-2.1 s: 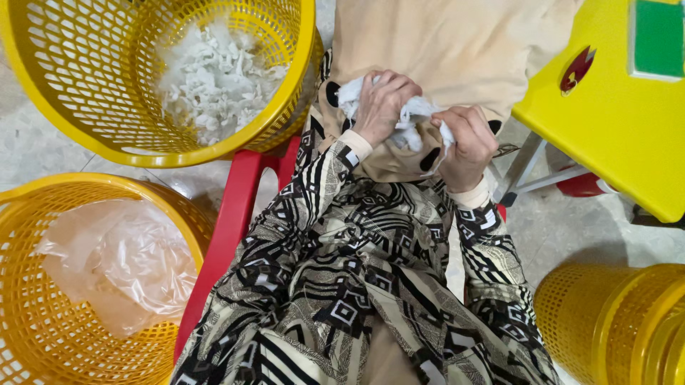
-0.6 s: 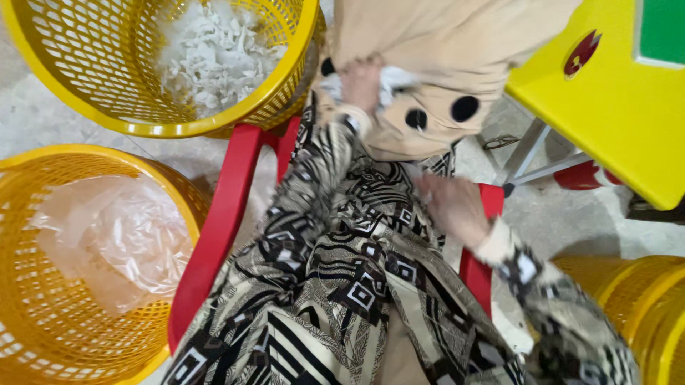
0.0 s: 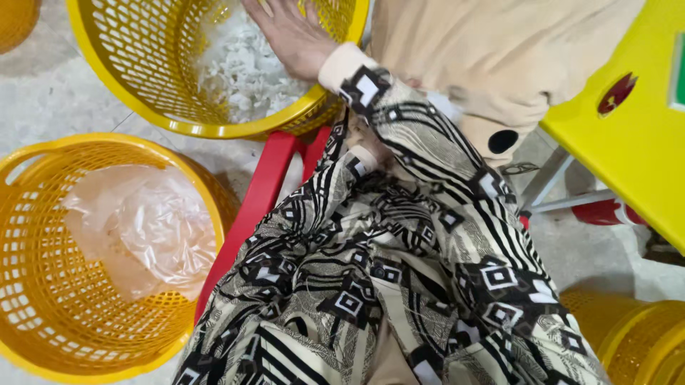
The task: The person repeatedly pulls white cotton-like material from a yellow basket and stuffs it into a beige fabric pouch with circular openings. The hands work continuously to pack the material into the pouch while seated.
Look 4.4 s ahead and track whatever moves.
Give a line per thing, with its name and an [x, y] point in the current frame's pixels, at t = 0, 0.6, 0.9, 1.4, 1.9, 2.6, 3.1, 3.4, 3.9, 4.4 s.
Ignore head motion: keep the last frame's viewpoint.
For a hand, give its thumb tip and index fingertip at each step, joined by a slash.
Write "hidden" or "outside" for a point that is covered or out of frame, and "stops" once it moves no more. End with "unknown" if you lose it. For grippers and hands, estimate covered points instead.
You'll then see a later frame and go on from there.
beige fabric pouch with black spots: [487, 59] [476, 56] [472, 64] [475, 61] [464, 60] [465, 70] [469, 71] [465, 64] [470, 73] [459, 81]
wad of white stuffing: [441, 105] [408, 108] [410, 106] [423, 95] [428, 94] [431, 97] [433, 99] [432, 102] [440, 102] [434, 96]
left hand: [399, 127]/[401, 112] [410, 91]/[407, 86] [406, 135]/[401, 129] [230, 42]/[218, 13] [435, 129]/[406, 57] [257, 2]/outside [353, 51]/[355, 29] [422, 66]/[425, 54] [270, 25]/outside [412, 173]/[431, 162]
right hand: [292, 50]/outside [395, 124]/[416, 48] [424, 97]/[427, 84] [436, 102]/[453, 72] [439, 84]/[448, 75] [463, 85]/[471, 82] [460, 95]/[471, 94] [464, 98]/[474, 99] [469, 95]/[503, 79] [464, 100]/[488, 78]

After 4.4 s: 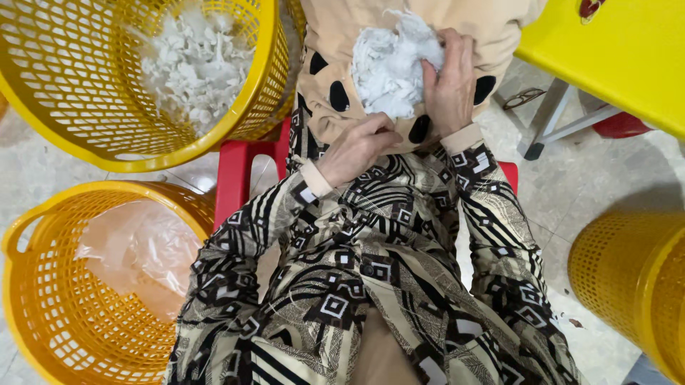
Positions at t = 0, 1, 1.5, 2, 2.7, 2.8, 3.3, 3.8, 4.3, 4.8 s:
beige fabric pouch with black spots: [412, 43] [418, 37] [416, 35] [416, 34] [413, 12] [411, 17] [427, 13] [430, 13] [431, 15] [431, 24]
wad of white stuffing: [391, 66] [384, 77] [391, 81] [385, 85] [372, 72] [375, 68] [390, 75] [393, 75] [394, 79] [389, 85]
left hand: [384, 155]/[399, 139] [355, 62]/[355, 50] [349, 109]/[353, 104] [337, 129]/[345, 124] [203, 67]/[156, 29] [224, 50]/[195, 18] [378, 58]/[374, 46] [377, 63]/[373, 56] [372, 84]/[371, 83] [357, 103]/[353, 108]
right hand: [424, 62]/[442, 32] [382, 76]/[392, 22] [379, 74]/[375, 64] [381, 62]/[380, 61] [384, 59]/[390, 30] [395, 54]/[402, 24] [392, 71]/[393, 40] [389, 62]/[390, 44] [390, 61]/[388, 55] [378, 64]/[375, 59]

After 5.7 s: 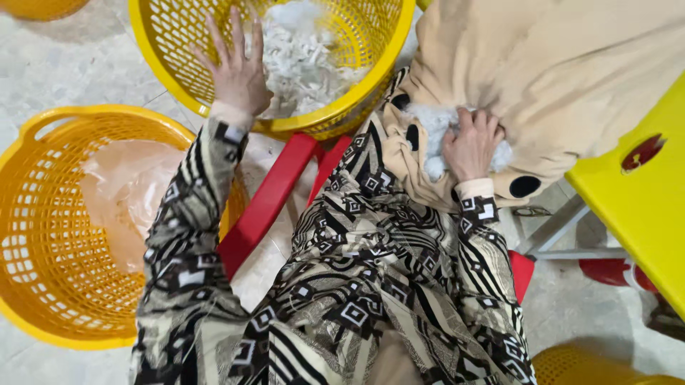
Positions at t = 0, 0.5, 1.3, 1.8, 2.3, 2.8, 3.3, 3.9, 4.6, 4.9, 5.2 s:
beige fabric pouch with black spots: [514, 91] [504, 81] [518, 94] [520, 82] [499, 80] [521, 84] [509, 96] [525, 105] [520, 100] [519, 96] [524, 93]
wad of white stuffing: [444, 134] [432, 122] [462, 136] [450, 140] [443, 141] [461, 153] [454, 130] [484, 145] [494, 142] stops
white stuffing tuft: hidden hidden [465, 117] [464, 129] [456, 39] hidden hidden hidden hidden hidden hidden
white stuffing tuft: hidden hidden hidden hidden hidden hidden hidden [472, 154] [504, 155] [506, 156] [511, 163]
left hand: [262, 80]/[254, 21] [364, 76]/[349, 12] [457, 139]/[459, 121] [450, 142]/[455, 136] [439, 134]/[442, 117] [435, 141]/[427, 115] [451, 145]/[442, 111] [476, 151]/[488, 131] [477, 151]/[484, 141] stops
right hand: [451, 131]/[460, 111] [458, 113]/[458, 94] [463, 121]/[466, 122] [470, 127]/[474, 133] [464, 55]/[483, 51] [310, 106]/[310, 31] [455, 153]/[483, 105] [473, 146]/[479, 140] [496, 154]/[500, 154] [498, 156]/[502, 155] [505, 165]/[509, 165]

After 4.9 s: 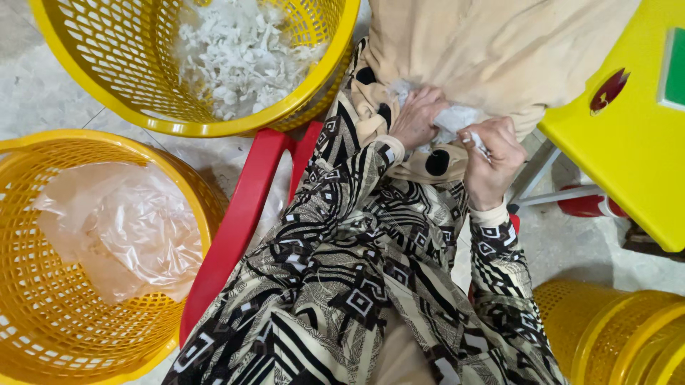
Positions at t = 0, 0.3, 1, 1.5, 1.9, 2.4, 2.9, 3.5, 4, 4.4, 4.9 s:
beige fabric pouch with black spots: [476, 64] [481, 60] [513, 41] [430, 34] [430, 34] [430, 34] [430, 34] [430, 34] [479, 93] [469, 88] [471, 81]
wad of white stuffing: [452, 120] [451, 123] [433, 121] [411, 122] [411, 122] [411, 122] [411, 122] [411, 122] [416, 135] [417, 128] [413, 124]
white stuffing tuft: [469, 130] [474, 136] [443, 42] [288, 3] [256, 25] [282, 6] outside hidden hidden hidden hidden
left hand: [444, 125]/[449, 111] [444, 125]/[454, 111] [434, 150]/[435, 99] [287, 3]/[280, 1] [233, 3]/[229, 7] [166, 42]/[169, 17] [216, 86]/[171, 34] [313, 75]/[307, 23] [409, 107]/[415, 105] [396, 86]/[403, 86] [205, 21]/outside
right hand: [461, 131]/[464, 130] [469, 139]/[472, 139] [451, 24]/[482, 5] outside [281, 6]/[286, 5] outside [230, 3]/outside [482, 54]/[514, 17] [408, 133]/[457, 93] [436, 132]/[437, 117] [425, 137]/[450, 105]

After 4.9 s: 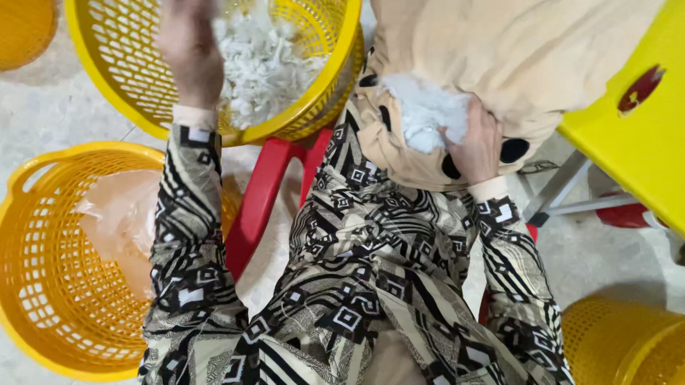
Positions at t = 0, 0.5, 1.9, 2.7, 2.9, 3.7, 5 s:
beige fabric pouch with black spots: [487, 64] [496, 56] [496, 63] [493, 69] [474, 63] [490, 21] [507, 53]
wad of white stuffing: [428, 112] [442, 100] [461, 109] [478, 103] [459, 112] [456, 115] [438, 100]
white stuffing tuft: hidden hidden [479, 126] outside [621, 139] outside hidden
left hand: [220, 18]/outside [365, 81]/[359, 30] [458, 123]/[465, 109] [450, 121]/[458, 88] [448, 140]/[463, 77] [311, 110]/[298, 87] [431, 107]/[436, 96]
right hand: [442, 126]/[468, 91] [469, 111]/[508, 84] [490, 151]/[496, 152] [602, 197]/[609, 197] [647, 150]/[660, 142] outside [447, 77]/[445, 73]

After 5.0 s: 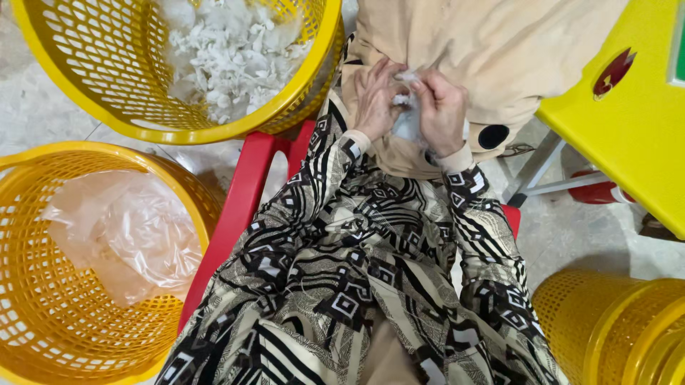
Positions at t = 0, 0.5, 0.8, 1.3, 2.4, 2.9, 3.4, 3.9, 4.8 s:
beige fabric pouch with black spots: [471, 59] [486, 43] [471, 38] [461, 76] [460, 73] [459, 78] [458, 76] [464, 78] [469, 81]
wad of white stuffing: [407, 109] [445, 109] [437, 110] [418, 104] [441, 115] [432, 114] [423, 131] [425, 128] [440, 113]
left hand: [402, 113]/[406, 102] [400, 111]/[393, 89] [388, 107]/[371, 78] [389, 119]/[378, 89] [419, 133]/[427, 98] [414, 124]/[435, 114] [373, 166]/[392, 159] [400, 119]/[394, 104] [420, 130]/[419, 117]
right hand: [415, 85]/[412, 81] [327, 13]/outside [314, 76]/[296, 36] [414, 139]/[425, 107] [440, 139]/[458, 112] [434, 129]/[442, 105] [447, 124]/[447, 109] [434, 150]/[437, 116] [516, 146]/[513, 145]

